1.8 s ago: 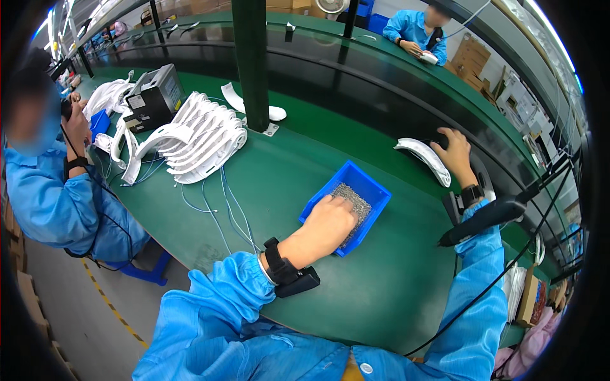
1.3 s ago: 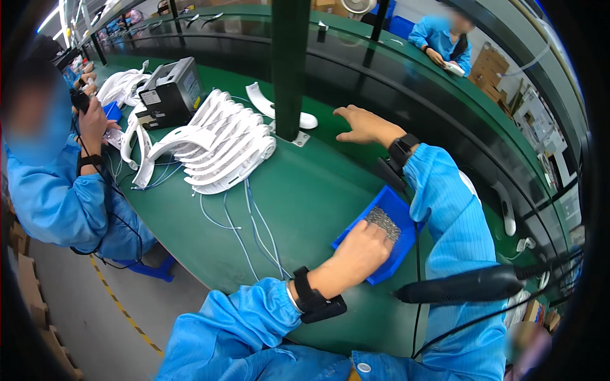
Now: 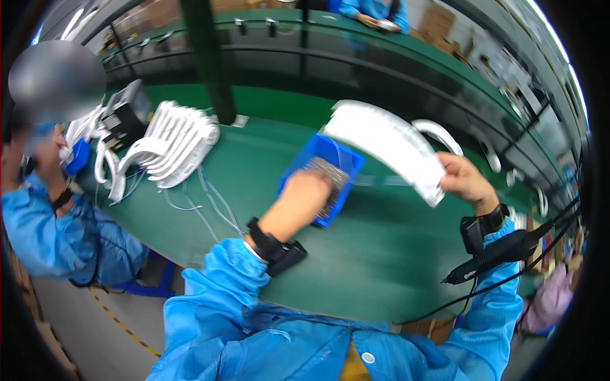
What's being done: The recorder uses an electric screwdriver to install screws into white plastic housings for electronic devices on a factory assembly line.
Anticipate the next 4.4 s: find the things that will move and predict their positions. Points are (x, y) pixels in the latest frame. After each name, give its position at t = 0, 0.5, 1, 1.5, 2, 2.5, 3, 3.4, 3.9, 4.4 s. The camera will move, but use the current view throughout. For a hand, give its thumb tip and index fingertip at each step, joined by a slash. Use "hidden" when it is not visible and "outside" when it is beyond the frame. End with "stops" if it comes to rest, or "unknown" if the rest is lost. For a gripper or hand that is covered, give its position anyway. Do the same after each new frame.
black electric screwdriver: (496, 255) (496, 255) (496, 255) (496, 255) (496, 255) (472, 206) (481, 251) (478, 260) (481, 237) (467, 222)
white plastic housing with wires: (389, 143) (367, 277) (378, 274) (363, 298) (358, 303) stops
white plastic housing with wires: hidden (518, 238) (501, 223) (473, 239) (390, 272) (389, 265) (396, 260) (396, 259) (394, 262) (387, 259)
left hand: (323, 193)/(325, 190) (318, 186)/(318, 183) (347, 250)/(344, 249) (347, 281)/(344, 278) (356, 270)/(357, 269) (350, 264)/(350, 259) (379, 279)/(381, 274) (379, 277)/(380, 274) (370, 268)/(369, 265) (365, 267)/(365, 264)
right hand: (439, 184)/(418, 165) (398, 277)/(390, 257) (500, 210)/(509, 205) (501, 216)/(498, 203) (419, 269)/(429, 252) (445, 207)/(445, 168) (509, 276)/(478, 216) (499, 296)/(477, 228) (506, 254)/(474, 202) (489, 234)/(456, 201)

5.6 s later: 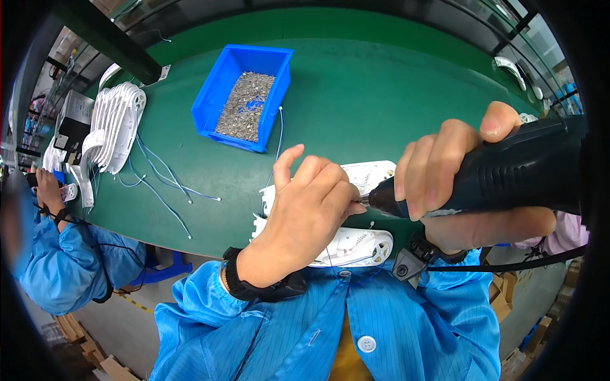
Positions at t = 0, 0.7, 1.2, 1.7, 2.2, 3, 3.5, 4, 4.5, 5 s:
black electric screwdriver: (491, 173) (479, 163) (475, 163) (480, 182) (487, 182) (493, 177) (491, 177) (488, 180) (488, 172) (488, 180)
white plastic housing with wires: (351, 179) (328, 191) (328, 191) (328, 191) (340, 181) (354, 184) stops
left hand: (347, 212)/(353, 193) (239, 114)/(238, 112) (244, 101)/(239, 99) (266, 132)/(263, 127) (351, 209)/(351, 206) (336, 186)/(336, 176) (333, 186)/(332, 178) (338, 192)/(337, 184) (334, 189)/(334, 184) (335, 186)/(335, 180)
right hand: (540, 247)/(494, 108) (518, 223)/(452, 120) (514, 224)/(448, 115) (481, 260)/(434, 149) (538, 253)/(488, 114) (526, 238)/(486, 131) (524, 233)/(484, 133) (521, 225)/(476, 133) (526, 225)/(481, 129) (516, 226)/(466, 137)

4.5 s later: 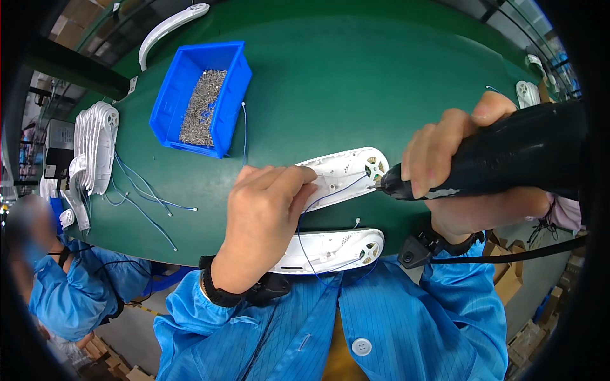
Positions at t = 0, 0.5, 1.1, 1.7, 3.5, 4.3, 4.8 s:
black electric screwdriver: (491, 154) (494, 170) (492, 264) (484, 308) (479, 226) (483, 211) (451, 265)
white plastic housing with wires: (319, 251) (319, 251) (319, 251) (319, 251) (313, 244) (327, 221) (332, 220)
white plastic housing with wires: (326, 179) (326, 181) (299, 188) stops
left hand: (310, 187)/(308, 182) (310, 183)/(309, 177) (341, 229)/(359, 180) (336, 237)/(342, 184) (307, 235)/(302, 232) (324, 218)/(321, 212) (332, 224)/(326, 220)
right hand: (539, 231)/(480, 105) (528, 235)/(461, 117) (531, 341)/(520, 168) unknown

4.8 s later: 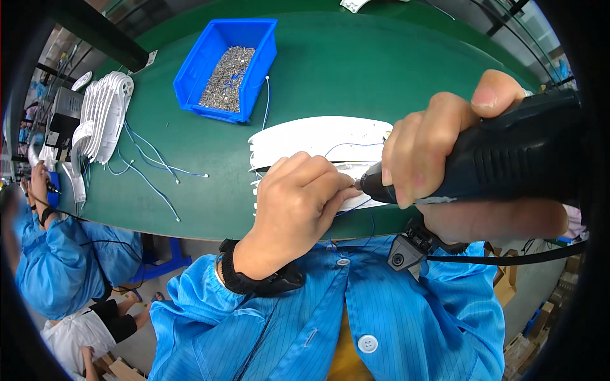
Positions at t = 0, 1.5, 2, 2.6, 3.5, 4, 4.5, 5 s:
black electric screwdriver: (481, 157) (497, 178) (507, 206) (501, 191) (512, 181) (411, 15) stops
white plastic housing with wires: (348, 188) (358, 182) (300, 192) (341, 190) (334, 188) (303, 254) outside outside
white plastic housing with wires: (324, 138) (324, 138) (324, 138) (324, 138) (324, 138) (324, 122) outside outside
left hand: (347, 193)/(342, 187) (352, 206)/(354, 196) (377, 228)/(387, 196) (350, 217)/(360, 188) (352, 209)/(364, 183) (262, 258)/(280, 226) outside (227, 7)/outside
right hand: (547, 273)/(486, 75) (552, 256)/(515, 108) (551, 275)/(525, 148) (530, 257)/(498, 145) (549, 247)/(505, 141) (372, 146)/(346, 99) (396, 4)/outside (395, 9)/outside

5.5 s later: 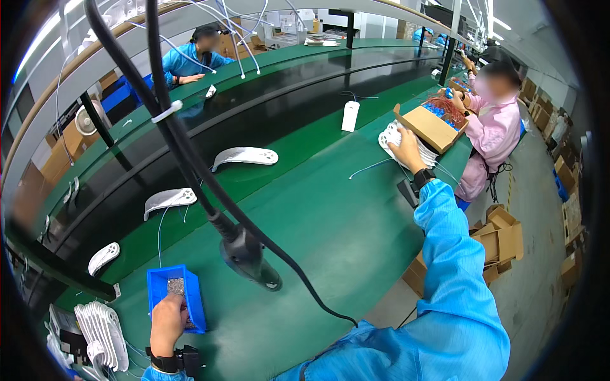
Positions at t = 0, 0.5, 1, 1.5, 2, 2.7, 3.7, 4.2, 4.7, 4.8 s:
black electric screwdriver: (248, 257) (248, 257) (248, 257) (248, 257) (248, 257) (248, 257) (248, 257) (307, 194) (329, 252) (329, 258)
white plastic housing with wires: (396, 145) (390, 148) (394, 152) (343, 279) (340, 283) (255, 266) (250, 326) (245, 320) stops
white plastic housing with wires: hidden hidden (403, 146) (323, 280) (299, 305) (293, 300) (264, 346) stops
left hand: (185, 310)/(182, 305) (178, 309)/(177, 308) (183, 301)/(181, 301) (174, 308)/(171, 309) (257, 362)/(254, 358) (306, 340)/(305, 334) (239, 352)/(236, 349) (263, 326)/(257, 325) (271, 327)/(264, 326) (272, 327)/(264, 327)
right hand: (386, 144)/(396, 129) (392, 154)/(397, 138) (399, 157)/(394, 155) (336, 282)/(323, 279) (338, 288)/(331, 276) (262, 253)/(251, 244) (286, 304)/(271, 249) (257, 275)/(226, 218) (340, 306)/(240, 266) (337, 315)/(239, 275)

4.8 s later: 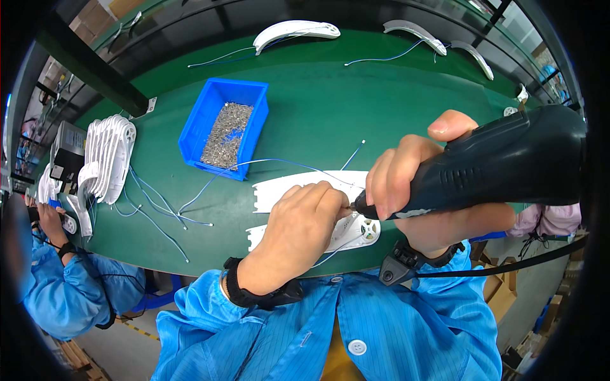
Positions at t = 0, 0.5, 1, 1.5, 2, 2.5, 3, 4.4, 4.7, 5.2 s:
black electric screwdriver: (474, 170) (459, 119) (456, 121) (447, 115) (457, 152) (449, 157) (455, 164) (458, 189) (463, 200) (472, 191)
white plastic housing with wires: (317, 185) (330, 190) (329, 191) (331, 191) (314, 183) (310, 183) (310, 183) (320, 183) (326, 184) (331, 189)
left hand: (343, 213)/(337, 208) (318, 194)/(320, 189) (318, 196)/(319, 190) (318, 197)/(316, 191) (334, 207)/(326, 207) (334, 211)/(327, 212) (230, 138)/(225, 115) (335, 220)/(334, 212) (342, 221)/(342, 213) (329, 201)/(326, 195)
right hand: (516, 232)/(435, 108) (494, 142)/(426, 85) (490, 141)/(421, 88) (465, 143)/(401, 100) (512, 193)/(428, 94) (501, 205)/(412, 107) (497, 217)/(421, 113) (501, 248)/(439, 134) (505, 256)/(455, 143) (503, 244)/(460, 136)

